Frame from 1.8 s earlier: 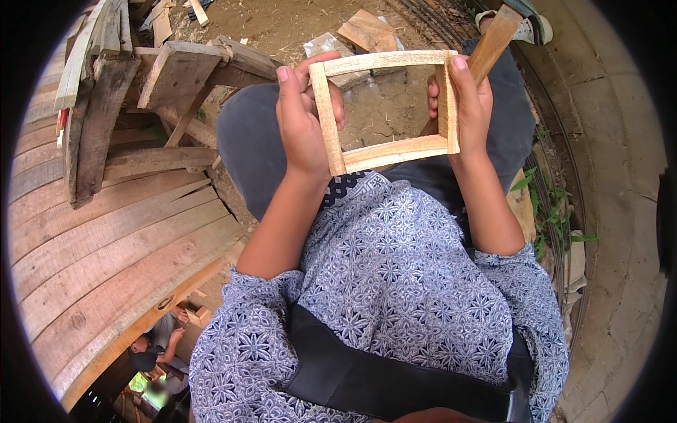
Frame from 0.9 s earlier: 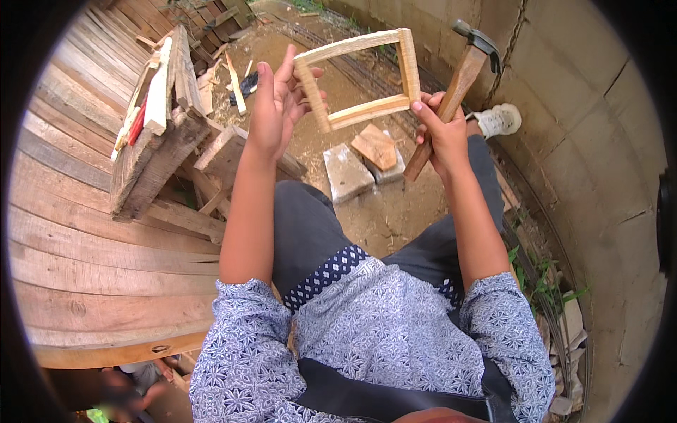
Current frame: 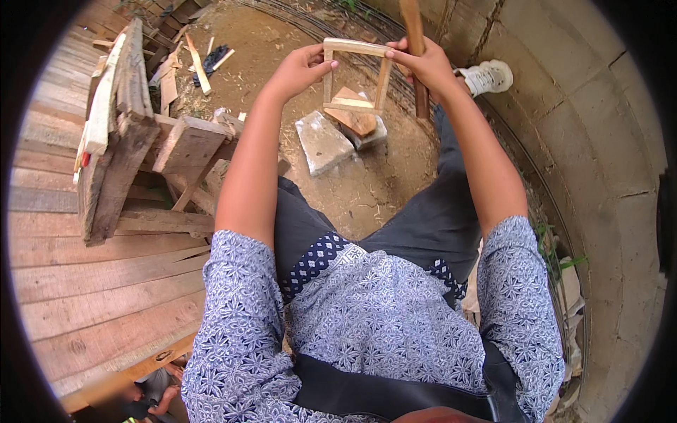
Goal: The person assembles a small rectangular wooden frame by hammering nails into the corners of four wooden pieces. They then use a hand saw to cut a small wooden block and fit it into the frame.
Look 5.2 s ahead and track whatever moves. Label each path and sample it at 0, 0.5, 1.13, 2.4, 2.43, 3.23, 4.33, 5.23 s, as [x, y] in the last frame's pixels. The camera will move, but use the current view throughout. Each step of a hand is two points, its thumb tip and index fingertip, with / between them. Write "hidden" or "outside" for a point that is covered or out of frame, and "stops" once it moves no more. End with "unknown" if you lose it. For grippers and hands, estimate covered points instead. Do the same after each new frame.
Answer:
small rectangular wooden frame: [357, 76] [345, 102] [345, 108] [364, 96] [366, 96] [429, 183] [344, 94] [359, 98]
claw hammer with wooden handle: [417, 48] [420, 97] [394, 106] [388, 68] [390, 68] [460, 111] [402, 108] [398, 88]
left hand: [339, 66]/[335, 49] [333, 105]/[328, 95] [334, 109]/[328, 99] [355, 96]/[354, 80] [357, 99]/[356, 83] [416, 187]/[405, 167] [333, 97]/[330, 82] [350, 99]/[352, 86]
right hand: [388, 54]/[400, 49] [406, 92]/[407, 98] [386, 107]/[397, 111] [366, 67]/[373, 62] [367, 68]/[373, 62] [454, 80]/[451, 83] [399, 113]/[399, 112] [398, 93]/[398, 70]

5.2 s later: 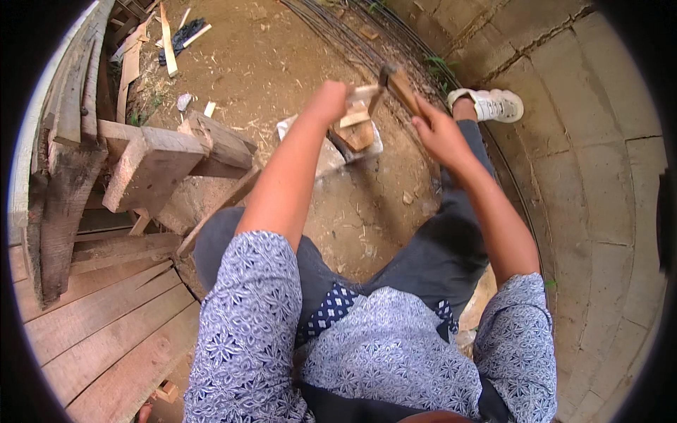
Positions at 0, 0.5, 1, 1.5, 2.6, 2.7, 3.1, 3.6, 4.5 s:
small rectangular wooden frame: [358, 106] [356, 105] [354, 105] [387, 109] [408, 115] [408, 114] [404, 116] [423, 112] [400, 116]
claw hammer with wooden handle: [415, 108] [418, 105] [426, 109] [459, 133] [484, 134] [484, 129] [474, 129] [493, 135] [469, 142]
left hand: [348, 105]/[352, 90] [344, 100]/[347, 86] [344, 98]/[346, 85] [368, 50]/[376, 60] [393, 73]/[391, 93] [395, 74]/[393, 93] [390, 75]/[388, 96] [395, 70]/[413, 75] [378, 85]/[380, 80]
right hand: [415, 115]/[418, 87] [414, 113]/[415, 87] [418, 117]/[423, 94] [420, 130]/[430, 112] [439, 117]/[441, 106] [436, 114]/[439, 102] [428, 117]/[433, 103] [452, 113]/[447, 104] [428, 120]/[425, 113]

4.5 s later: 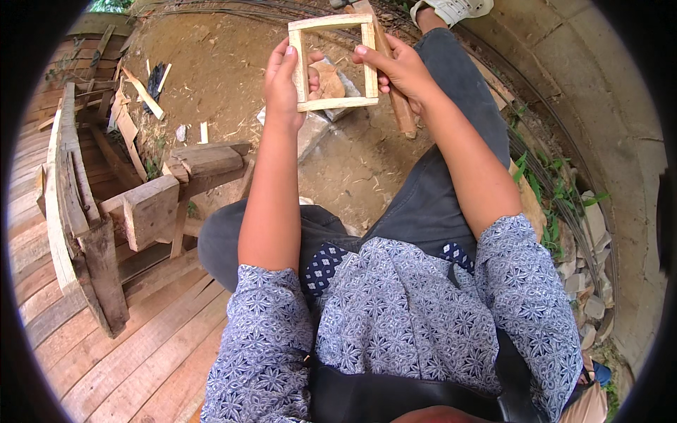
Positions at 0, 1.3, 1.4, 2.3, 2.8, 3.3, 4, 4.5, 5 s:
small rectangular wooden frame: [333, 62] [343, 63] [340, 63] [257, 44] [289, 35] [314, 32] [204, 168] hidden [41, 209]
claw hammer with wooden handle: [385, 55] [419, 46] [414, 46] [386, 120] [394, 129] stops
left hand: [292, 48]/[300, 40] [251, 37]/[306, 51] [248, 38]/[301, 48] [165, 64]/[201, 19] [195, 31]/[232, 5] [229, 14]/[252, 4] [180, 193]/[184, 147] unknown
right hand: [355, 53]/[362, 45] [392, 34]/[394, 37] [390, 37]/[388, 37] [387, 129]/[386, 107] outside outside [362, 53]/[335, 38] [366, 123]/[362, 116] [364, 130]/[363, 124]

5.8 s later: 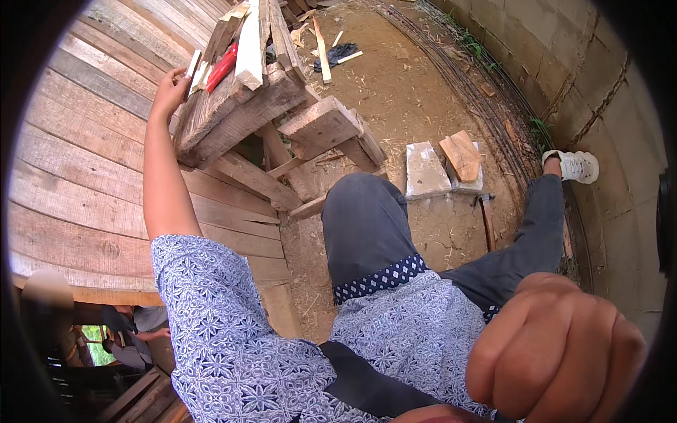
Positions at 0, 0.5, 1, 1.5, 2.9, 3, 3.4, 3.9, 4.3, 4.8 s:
short pale wooden stick: [194, 67] [195, 60] [170, 69] [165, 109] [477, 153] [476, 155] [479, 157] [471, 166] [468, 166] [487, 162]
short pale wooden stick: hidden hidden hidden [210, 79] [500, 171] [495, 173] [502, 174] [503, 186] stops
left hand: [189, 74]/[189, 72] [209, 69]/[199, 78] [189, 79]/[181, 83] [198, 114]/[191, 109] [479, 160]/[480, 149] [479, 161]/[481, 151] [480, 163]/[484, 153] [477, 150]/[486, 143] [476, 148]/[484, 137] [489, 168]/[498, 152]
right hand: outside/[534, 393] [522, 357]/[545, 348] [509, 374]/[537, 332] [491, 336]/[534, 313] [498, 182]/[495, 162] [492, 185]/[492, 163] [499, 184]/[497, 166] [509, 180]/[492, 180] [508, 181]/[492, 183] [505, 183]/[493, 173]

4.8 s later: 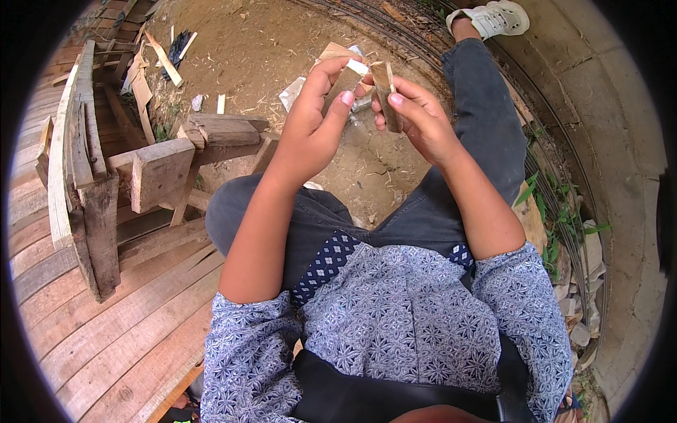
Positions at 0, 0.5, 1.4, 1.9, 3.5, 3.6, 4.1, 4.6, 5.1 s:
short pale wooden stick: [344, 87] [336, 98] [340, 99] [356, 108] [341, 111] [341, 111] [342, 96] [329, 112] [339, 82]
short pale wooden stick: [387, 96] [394, 97] [373, 111] [369, 109] [383, 92] [381, 92] [378, 97] [367, 73] [394, 82]
left hand: [350, 93]/[354, 62] [323, 76]/[337, 54] [330, 80]/[341, 65] [355, 88]/[352, 72] [340, 87]/[350, 77] [343, 83]/[352, 79] [353, 90]/[350, 90] [323, 74]/[332, 76] [335, 97]/[334, 68]
right hand: [389, 95]/[368, 89] [402, 83]/[369, 87] [368, 106]/[367, 83] [364, 105]/[364, 84] [373, 103]/[374, 81] [372, 104]/[374, 83] [370, 108]/[371, 86] [411, 73]/[387, 74] [424, 84]/[417, 49]

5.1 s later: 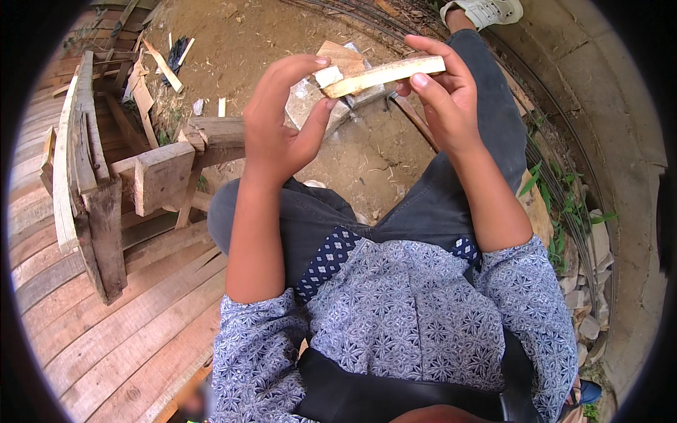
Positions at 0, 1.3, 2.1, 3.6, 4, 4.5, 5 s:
short pale wooden stick: [328, 78] [342, 82] [327, 90] [286, 78] [315, 92] hidden hidden
short pale wooden stick: [384, 75] [409, 75] [376, 77] [545, 67] [526, 216] [515, 215] hidden
left hand: [326, 93]/[322, 64] [346, 99]/[336, 70] [336, 95]/[324, 76] [303, 74]/[294, 56] [332, 93]/[332, 81] [332, 89]/[342, 89] [322, 73]/[332, 76]
right hand: [413, 75]/[405, 41] [442, 57]/[428, 55] [410, 75]/[408, 74] [550, 68]/[536, 55] [524, 218]/[527, 214] [510, 219]/[516, 214] [519, 191]/[525, 182]

